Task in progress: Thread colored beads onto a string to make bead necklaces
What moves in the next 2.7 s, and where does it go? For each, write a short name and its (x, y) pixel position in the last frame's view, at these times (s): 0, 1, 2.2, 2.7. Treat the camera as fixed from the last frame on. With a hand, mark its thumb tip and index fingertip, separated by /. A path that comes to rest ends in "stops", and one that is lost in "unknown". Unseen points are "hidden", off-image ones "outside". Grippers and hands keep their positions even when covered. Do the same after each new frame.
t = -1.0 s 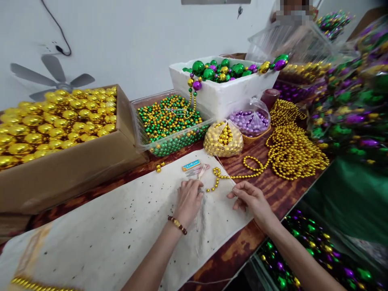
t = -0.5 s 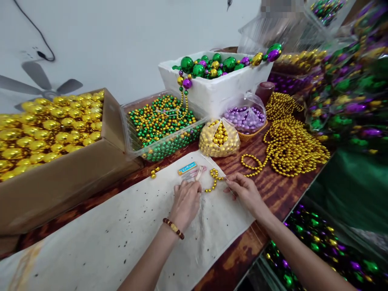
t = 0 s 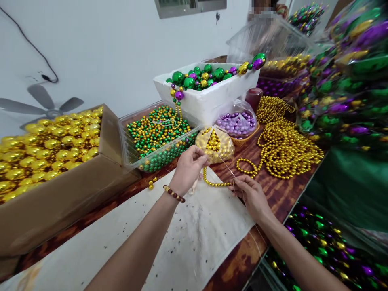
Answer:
long needle with thread: (227, 167) (218, 186) hidden hidden
long gold bead strand: (226, 184) (235, 182) stops
left hand: (208, 156)/(206, 158) (197, 208)/(202, 210) (197, 198)/(200, 194) (201, 195)/(203, 193)
right hand: (236, 179)/(236, 183) (228, 192)/(227, 194) (192, 239)/(189, 248) (190, 243)/(187, 244)

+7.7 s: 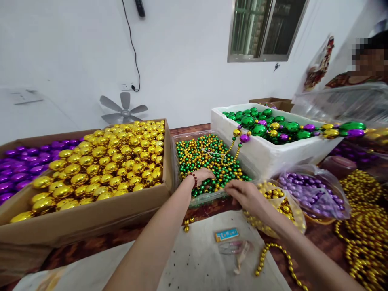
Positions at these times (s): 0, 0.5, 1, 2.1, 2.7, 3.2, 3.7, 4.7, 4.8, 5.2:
handful of small green beads: hidden hidden (204, 182) (203, 165) (204, 164) (202, 165) (200, 163) stops
left hand: (217, 175)/(217, 178) (217, 173)/(217, 175) (211, 163)/(213, 165) (202, 158)/(204, 159) (203, 158)/(203, 157) (200, 158)/(201, 158) (198, 157)/(199, 157) stops
right hand: (229, 187)/(226, 194) (215, 182)/(218, 181) (213, 185)/(215, 186) (215, 175)/(218, 176) (209, 162)/(212, 164) (213, 168)/(214, 168) (212, 180)/(214, 180) unknown

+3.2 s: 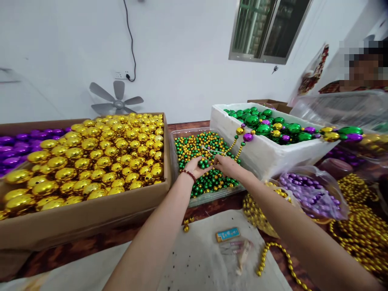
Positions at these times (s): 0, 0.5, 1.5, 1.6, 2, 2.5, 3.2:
handful of small gold beads: hidden hidden hidden hidden (218, 161) (228, 166) (195, 257)
left hand: (202, 156)/(203, 156) (200, 154)/(200, 155) (200, 154)/(200, 154) (200, 154)/(200, 154) (199, 154)/(200, 154) (206, 155)/(206, 152) (173, 252)/(178, 236)
right hand: (215, 166)/(215, 166) (212, 179)/(215, 179) unknown

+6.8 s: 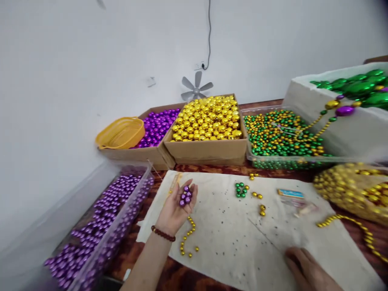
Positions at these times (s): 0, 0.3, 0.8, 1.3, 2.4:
long needle with thread: hidden (264, 235) (266, 232) (268, 233) (272, 204)
handful of small purple beads: (186, 196) (212, 196) hidden hidden (255, 201)
left hand: (180, 184)/(188, 179) (208, 186)/(214, 185) (255, 196)/(255, 195) (256, 201)/(257, 200) (231, 194)/(234, 192)

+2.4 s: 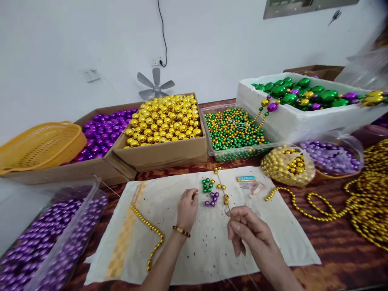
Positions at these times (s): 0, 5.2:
left hand: (196, 195)/(200, 193) (110, 158)/(111, 157)
right hand: (234, 219)/(227, 217) (113, 160)/(117, 157)

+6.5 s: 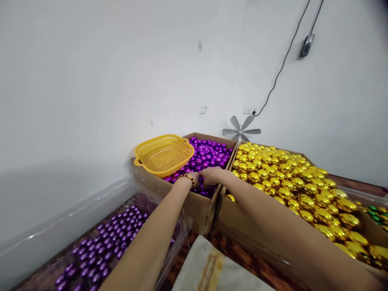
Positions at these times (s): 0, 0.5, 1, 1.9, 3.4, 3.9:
handful of large purple beads: (202, 181) (238, 196) (234, 258) (248, 262) stops
handful of large purple beads: hidden (199, 180) (233, 182) (222, 268) (252, 263) (252, 263)
handful of large gold beads: hidden hidden hidden hidden (313, 168) outside
handful of large gold beads: hidden hidden hidden hidden (273, 170) (309, 181)
left hand: (201, 183)/(199, 180) (204, 182)/(199, 176) (241, 188)/(237, 172) (231, 246)/(226, 237) (279, 177)/(278, 168) (321, 191)/(318, 173)
right hand: (202, 182)/(204, 177) (228, 207)/(225, 195) (235, 259)/(238, 244) (341, 225)/(327, 222) (309, 165)/(298, 166) outside

